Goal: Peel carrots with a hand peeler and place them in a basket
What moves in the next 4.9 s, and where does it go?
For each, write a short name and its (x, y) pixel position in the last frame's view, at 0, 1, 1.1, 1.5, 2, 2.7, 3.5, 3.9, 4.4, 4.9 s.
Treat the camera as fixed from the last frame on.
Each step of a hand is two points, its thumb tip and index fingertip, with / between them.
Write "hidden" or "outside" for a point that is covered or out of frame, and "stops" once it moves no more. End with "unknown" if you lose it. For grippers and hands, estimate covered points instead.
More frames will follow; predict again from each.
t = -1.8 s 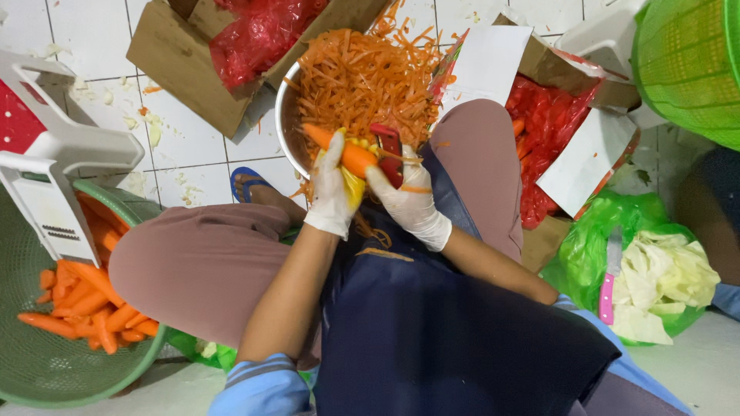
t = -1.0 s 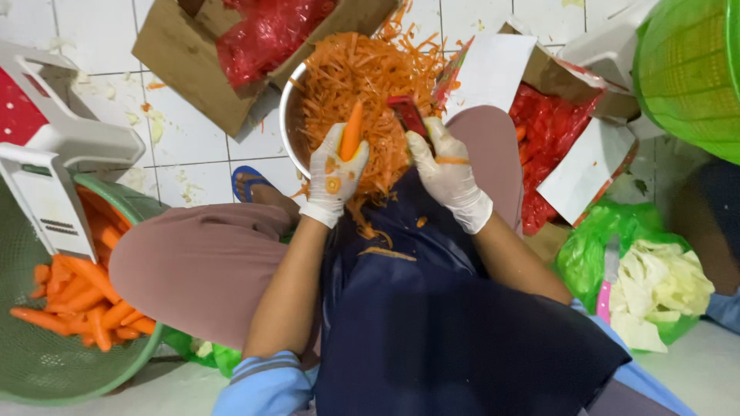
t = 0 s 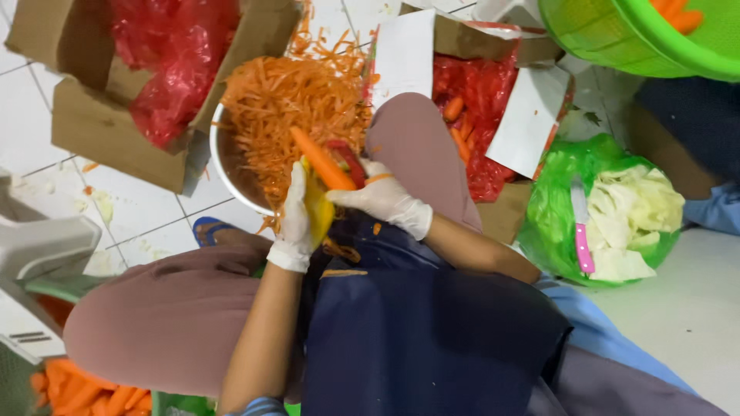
red hand peeler: (348, 162) (449, 114) (445, 110) (444, 109) (507, 96) (321, 192) (307, 180) (297, 141) (293, 113) (286, 165)
thick long carrot: (453, 110) (460, 106) (457, 107) (453, 108) (451, 83) (284, 151) (297, 173) (273, 184) (282, 189) (274, 190)
left hand: (307, 167)/(327, 143) (309, 161)/(325, 148) (308, 161)/(324, 149) (316, 157)/(327, 145) (358, 139)/(361, 130) (257, 123)/(265, 120) (274, 141)/(282, 135) (251, 156)/(269, 144) (265, 158)/(283, 147) (262, 157)/(281, 161)
right hand: (320, 208)/(329, 172) (455, 134)/(456, 132) (448, 144)/(454, 137) (460, 129)/(466, 134) (456, 112)/(487, 88) (336, 209)/(327, 194) (318, 196)/(318, 185) (303, 163)/(301, 141) (310, 132)/(313, 124) (296, 181)/(308, 173)

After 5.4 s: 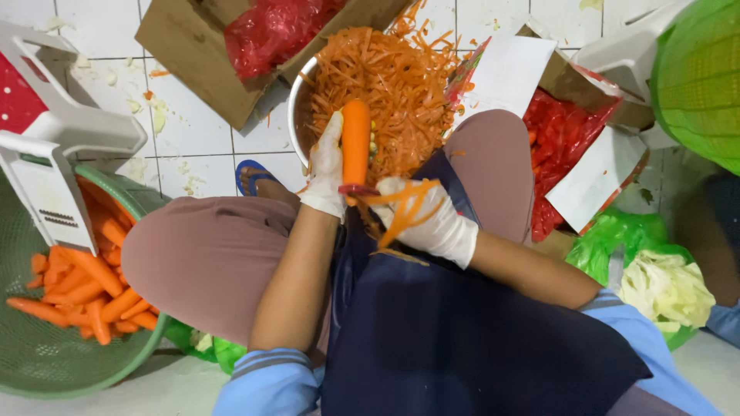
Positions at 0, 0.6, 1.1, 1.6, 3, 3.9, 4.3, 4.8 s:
red hand peeler: (361, 192) (359, 195) (394, 98) (407, 85) (401, 86) (363, 188) (404, 88) (380, 112)
thick long carrot: (355, 148) (353, 147) (360, 154) (372, 169) (368, 162) (353, 149) (362, 156) (366, 164)
left hand: (340, 122)/(354, 116) (339, 117)/(354, 126) (349, 121)/(365, 116) (373, 127)/(386, 121) (364, 127)/(376, 122) (341, 116)/(357, 127) (356, 121)/(374, 118) (364, 125)/(383, 134)
right hand: (370, 206)/(385, 210) (367, 214)/(382, 212) (388, 131)/(402, 131) (408, 122)/(418, 114) (410, 128)/(411, 98) (364, 208)/(379, 203) (409, 115)/(416, 112) (391, 146)/(393, 136)

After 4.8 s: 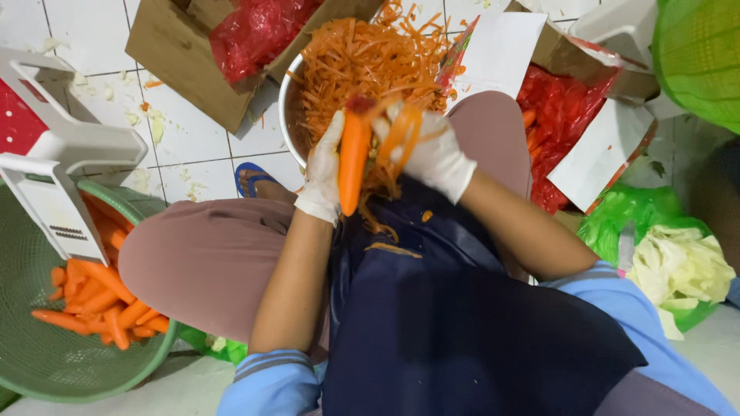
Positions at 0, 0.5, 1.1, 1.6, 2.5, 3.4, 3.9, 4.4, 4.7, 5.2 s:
red hand peeler: (363, 106) (349, 184) (350, 195) (393, 82) (403, 150) (384, 118) (376, 131) (376, 113) (345, 168) (380, 128)
thick long carrot: (354, 159) (345, 144) (349, 144) (406, 146) hidden (366, 152) (355, 172) (336, 156) (338, 155) (354, 162)
left hand: (347, 121)/(369, 128) (333, 119)/(346, 117) (329, 124)/(348, 119) (386, 155)/(372, 113) (353, 160)/(355, 160) (404, 171)/(358, 140) (380, 199)/(348, 165) (361, 182)/(339, 156) (356, 186)/(340, 146) (372, 194)/(357, 153)
right hand: (377, 140)/(379, 129) (368, 197)/(371, 182) (357, 217)/(371, 210) (398, 108)/(403, 99) (384, 128)/(394, 124) (363, 116)/(367, 122) (355, 160)/(359, 130) (372, 127)/(375, 126) (357, 184)/(360, 170) (376, 131)/(379, 148)

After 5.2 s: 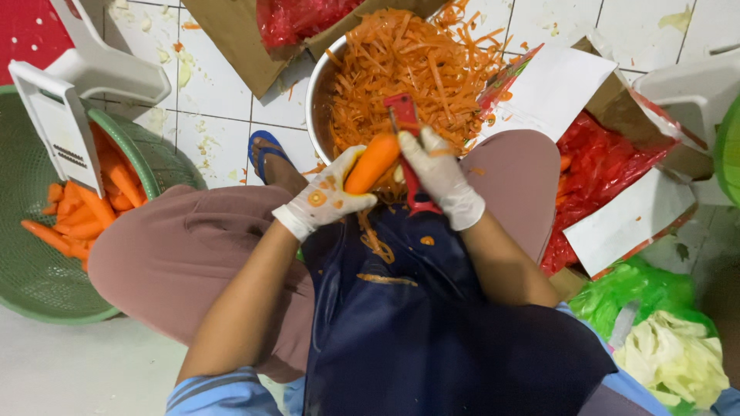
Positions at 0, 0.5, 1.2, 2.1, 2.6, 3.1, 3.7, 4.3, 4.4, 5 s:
red hand peeler: (407, 139) (400, 125) (380, 141) (387, 134) (401, 127) (379, 141) (392, 160) (434, 125) (424, 119) (413, 123)
thick long carrot: (371, 165) (363, 159) (347, 156) (355, 150) (360, 153) (358, 156) (338, 132) (376, 157) (374, 153) (360, 139)
left hand: (380, 203)/(376, 157) (361, 175)/(360, 157) (334, 171)/(340, 154) (362, 160)/(352, 155) (375, 175)/(364, 164) (353, 184)/(348, 165) (328, 121)/(326, 107) (376, 196)/(370, 174) (367, 187)/(362, 169) (366, 169)/(359, 155)
right hand: (402, 141)/(401, 159) (394, 152)/(407, 143) (386, 165)/(397, 160) (388, 156)/(401, 142) (396, 150)/(411, 138) (385, 162)/(398, 148) (355, 179)/(368, 155) (409, 149)/(423, 134) (413, 144)/(422, 142) (401, 146)/(415, 138)

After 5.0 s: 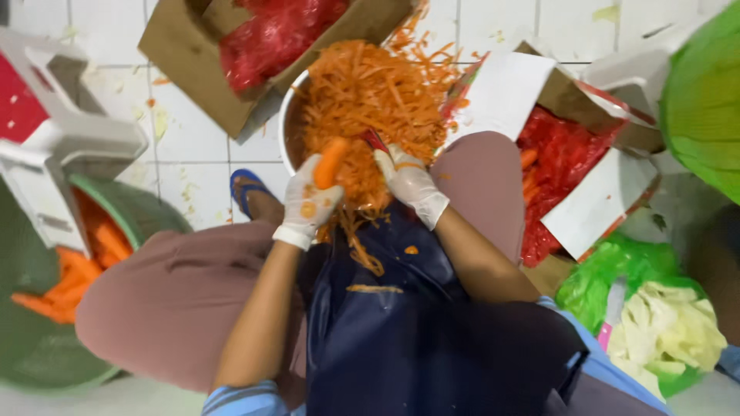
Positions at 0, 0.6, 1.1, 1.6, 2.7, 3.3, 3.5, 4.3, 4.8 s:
red hand peeler: (377, 143) (623, 173) (674, 165) (520, 145) (541, 144) (558, 202) (601, 197) (357, 225) (349, 194)
thick long carrot: (330, 164) (595, 125) hidden hidden hidden hidden hidden hidden hidden
slender long carrot: hidden hidden hidden hidden hidden (539, 163) (558, 159) (329, 166) (341, 188)
left hand: (339, 192)/(331, 180) (422, 183)/(425, 154) (400, 185)/(404, 162) (367, 181)/(371, 164) (406, 179)/(410, 162) (395, 173)/(399, 158) (412, 177)/(417, 161) (297, 132)/(307, 139) (319, 144)/(329, 151)
right hand: (368, 166)/(382, 156) (561, 171)/(578, 154) (668, 135)/(648, 145) (505, 140)/(506, 150) (527, 151)/(532, 163) (546, 181)/(543, 195) (568, 195)/(572, 204) (357, 246)/(359, 229) (358, 212)/(360, 199)

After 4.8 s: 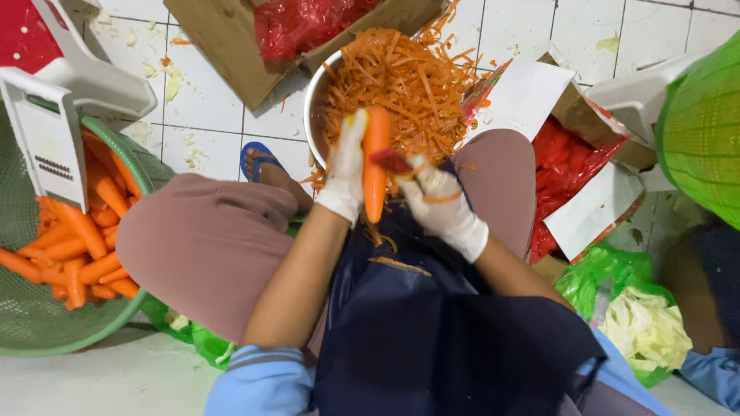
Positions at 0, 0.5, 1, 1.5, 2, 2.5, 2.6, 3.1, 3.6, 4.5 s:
red hand peeler: (393, 163) (371, 191) (365, 183) (386, 159) (403, 125) (426, 98) (403, 127) (375, 193) (410, 133) (439, 132)
slender long carrot: (376, 162) (357, 150) (358, 147) (358, 150) (366, 159) (375, 164) (371, 161) (368, 151) (368, 157) (370, 151)
left hand: (363, 114)/(367, 124) (347, 122)/(360, 132) (346, 118)/(356, 108) (352, 116)/(370, 123) (361, 121)/(374, 123) (374, 124)/(387, 121) (372, 120)/(385, 116) (360, 121)/(376, 121) (366, 121)/(378, 114) (370, 118)/(383, 126)
right hand: (399, 182)/(403, 169) (377, 198)/(383, 183) (377, 198)/(386, 185) (390, 182)/(401, 174) (404, 155)/(413, 157) (423, 128)/(432, 127) (410, 153)/(419, 143) (383, 205)/(394, 199) (400, 164)/(412, 161) (423, 146)/(428, 141)

